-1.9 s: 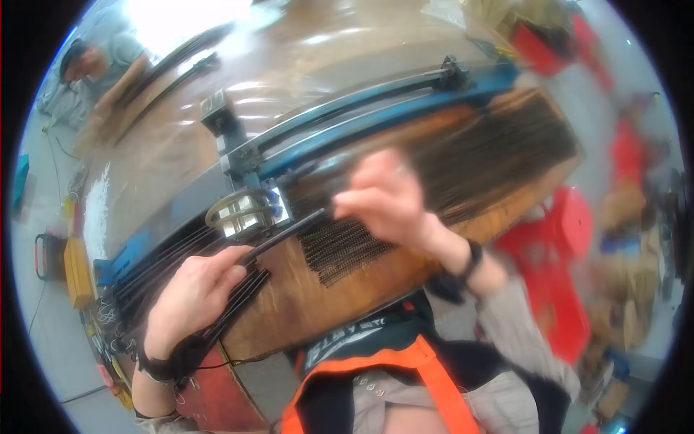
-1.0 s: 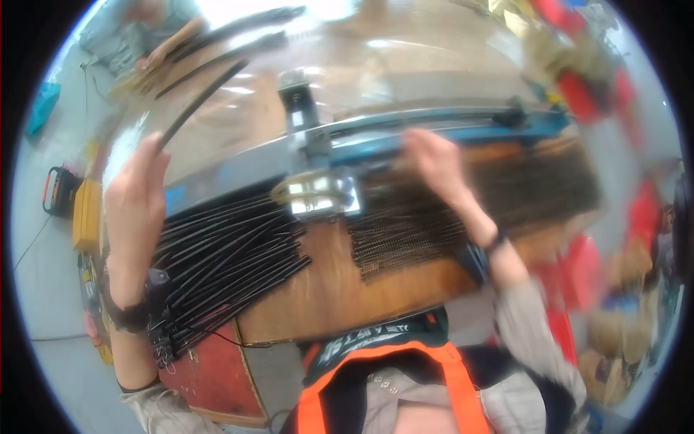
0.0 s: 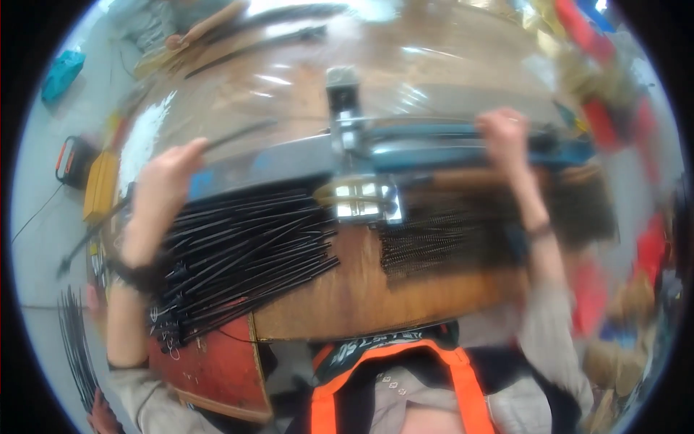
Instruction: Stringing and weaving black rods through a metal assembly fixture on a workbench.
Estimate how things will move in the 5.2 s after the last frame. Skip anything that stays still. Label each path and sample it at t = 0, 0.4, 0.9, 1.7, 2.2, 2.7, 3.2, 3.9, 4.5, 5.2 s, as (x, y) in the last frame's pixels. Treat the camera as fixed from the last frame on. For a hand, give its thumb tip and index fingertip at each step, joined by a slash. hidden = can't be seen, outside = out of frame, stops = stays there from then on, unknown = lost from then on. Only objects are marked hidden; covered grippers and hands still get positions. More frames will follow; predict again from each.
black umbrella shaft: (163, 174) (235, 153) (238, 159) (239, 162) (225, 122) hidden hidden hidden hidden hidden
black umbrella shaft: hidden hidden hidden hidden hidden hidden hidden (253, 290) (275, 301) (259, 330)
left hand: (190, 159)/(204, 142) (305, 141)/(300, 137) (324, 137)/(315, 141) (312, 140)/(307, 145) (290, 116)/(294, 111) (333, 333)/(334, 325) (341, 354)/(340, 348) (278, 280)/(274, 274) (299, 286)/(297, 276) (307, 314)/(309, 294)
right hand: (488, 125)/(482, 124) (517, 135)/(517, 134) (518, 134)/(518, 132) (435, 190)/(433, 176) (440, 243)/(449, 235) (413, 316)/(411, 310) (367, 333)/(357, 327) (342, 309)/(330, 298) (353, 262)/(348, 252) (392, 271)/(380, 255)

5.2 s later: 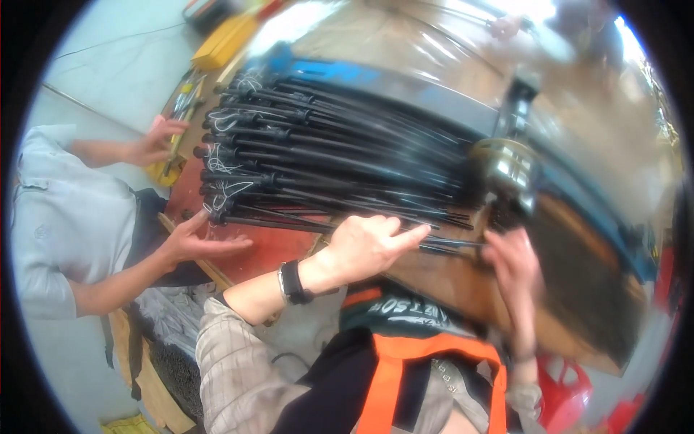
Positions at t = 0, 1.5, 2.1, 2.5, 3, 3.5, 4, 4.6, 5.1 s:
black umbrella shaft: (347, 230) (570, 126) (519, 118) (522, 127) (438, 29) (374, 50) (364, 46) (432, 62) (449, 71)
long thin coil spring: (531, 260) (598, 220) (560, 201) (567, 202) hidden hidden hidden hidden hidden
left hand: (404, 242)/(421, 224) (510, 122)/(541, 118) (465, 139)/(494, 128) (465, 139)/(499, 132) (419, 30)/(417, 18) (354, 63)/(365, 46) (359, 61)/(371, 49) (496, 111)/(484, 106) (486, 112)/(474, 109)
right hand: (493, 250)/(494, 230) (579, 241)/(594, 212) (550, 218)/(555, 206) (563, 221)/(579, 210) (569, 179)/(570, 175) (511, 100)/(511, 97) (586, 172)/(581, 169) (617, 215)/(618, 217) (598, 211)/(603, 197)

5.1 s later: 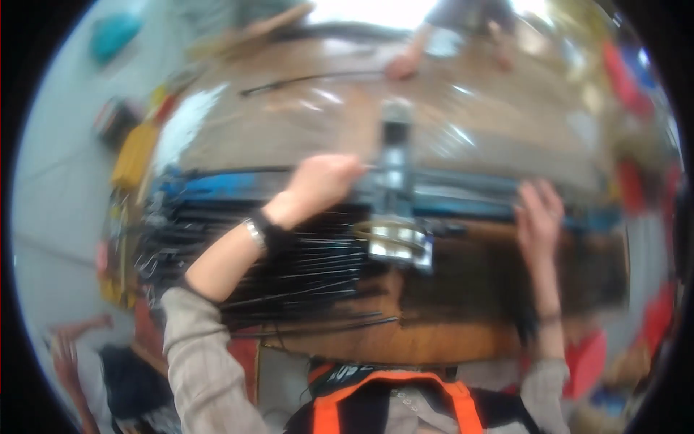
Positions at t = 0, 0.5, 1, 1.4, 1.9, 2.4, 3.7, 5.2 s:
black umbrella shaft: (287, 168) (306, 165) (299, 141) (280, 113) (280, 113) hidden hidden hidden
black umbrella shaft: hidden hidden hidden (260, 249) (271, 275) (434, 294) (433, 226) (282, 166)
long thin coil spring: hidden hidden hidden hidden (481, 281) (499, 294) (472, 238) hidden
left hand: (359, 170)/(346, 173) (356, 167)/(348, 168) (333, 142)/(334, 139) (310, 243)/(303, 236) (376, 289)/(372, 278) (395, 285)/(420, 270) (407, 220)/(438, 209) (366, 165)/(358, 162)
right hand: (523, 206)/(523, 190) (458, 232)/(461, 220) (443, 270)/(451, 255) (432, 278)/(437, 272) (422, 287)/(420, 278) (460, 284)/(476, 270) (474, 235)/(484, 212) (554, 194)/(555, 196)

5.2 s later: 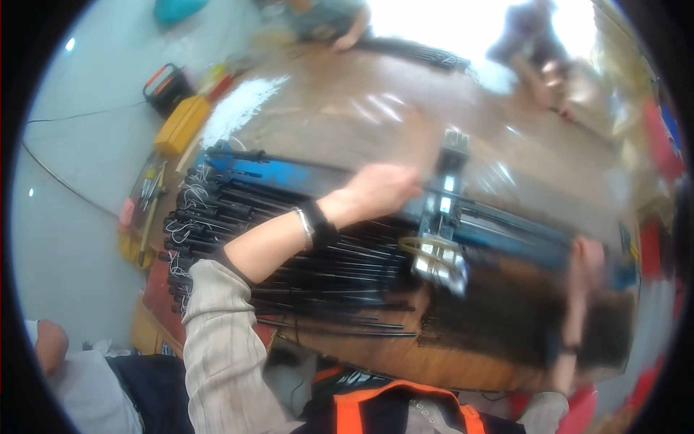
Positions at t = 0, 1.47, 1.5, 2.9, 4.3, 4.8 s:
black umbrella shaft: (342, 169) (360, 165) (354, 160) (419, 98) stops
black umbrella shaft: hidden hidden hidden (329, 276) (381, 200) (420, 236)
long thin coil spring: hidden hidden hidden (511, 321) (525, 271) (495, 280)
left hand: (416, 186)/(410, 182) (420, 185)/(420, 183) (424, 184)/(427, 180) (398, 304)/(424, 288) (433, 228)/(464, 216) (419, 247)/(457, 242)
right hand: (577, 244)/(578, 245) (473, 273)/(480, 260) (472, 275)/(479, 261) (449, 307)/(454, 296) (526, 280)/(532, 270) (473, 276)/(497, 246)

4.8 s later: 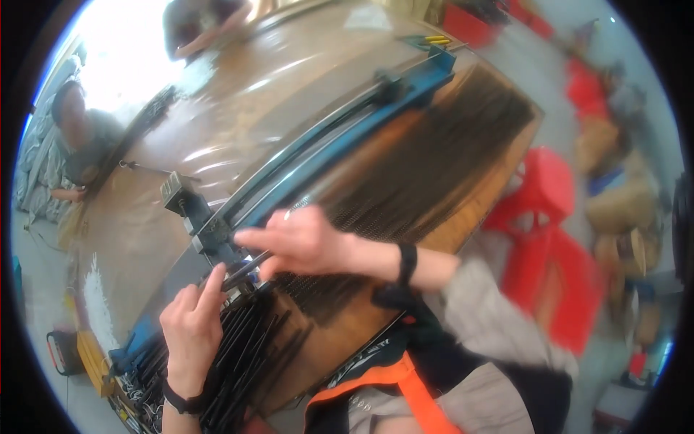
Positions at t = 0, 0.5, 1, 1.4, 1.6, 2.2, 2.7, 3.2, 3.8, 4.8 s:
black umbrella shaft: (190, 304) (109, 309) (128, 350) (132, 345) (146, 338) (162, 289) (162, 292) (164, 290) (152, 280) (155, 284)
long thin coil spring: (276, 250) (173, 253) (104, 254) hidden hidden hidden hidden hidden hidden hidden
left hand: (214, 298)/(221, 267) (108, 316)/(99, 299) (122, 359)/(111, 346) (129, 345)/(119, 333) (145, 332)/(139, 321) (195, 247)/(194, 252) (192, 252)/(189, 255) (187, 252)/(185, 259) (175, 254)/(174, 250) (255, 341)/(245, 337)
right hand: (257, 271)/(240, 234) (292, 184)/(286, 173) (173, 239)/(167, 232) (208, 204)/(208, 209) (298, 136)/(297, 138) (341, 108)/(343, 106) (322, 138)/(311, 128) (295, 227)/(285, 213) (303, 269)/(295, 254) (302, 280)/(304, 279)

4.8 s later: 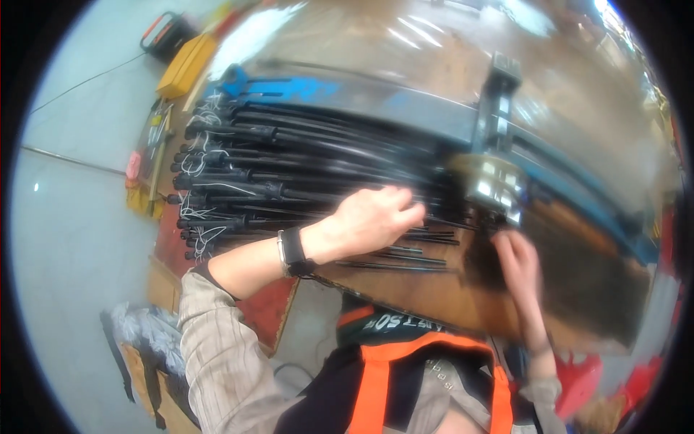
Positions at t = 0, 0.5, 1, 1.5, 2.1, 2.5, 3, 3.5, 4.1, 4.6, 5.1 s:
black umbrella shaft: (331, 201) (374, 215) (528, 164) (534, 154) (459, 132) (451, 135) (377, 22) (294, 73) (376, 76) (371, 85) (387, 86)
long thin coil spring: (548, 255) (533, 268) (567, 231) (572, 222) (561, 211) (555, 206) (506, 98) (422, 5) hidden hidden hidden
left hand: (411, 223)/(412, 212) (399, 233)/(423, 218) (526, 180)/(550, 177) (536, 165)/(560, 164) (459, 145)/(493, 135) (448, 141)/(490, 129) (375, 21)/(383, 5) (302, 76)/(304, 57) (459, 106)/(453, 100) (462, 109)/(452, 108) (456, 106)/(444, 105)
right hand: (496, 240)/(492, 239) (494, 247)/(500, 236) (572, 247)/(588, 235) (575, 227)/(590, 217) (563, 225)/(564, 211) (559, 231)/(569, 218) (547, 167)/(543, 159) (456, 102)/(460, 99) (615, 201)/(615, 204) (613, 198)/(615, 203) (555, 223)/(562, 209)

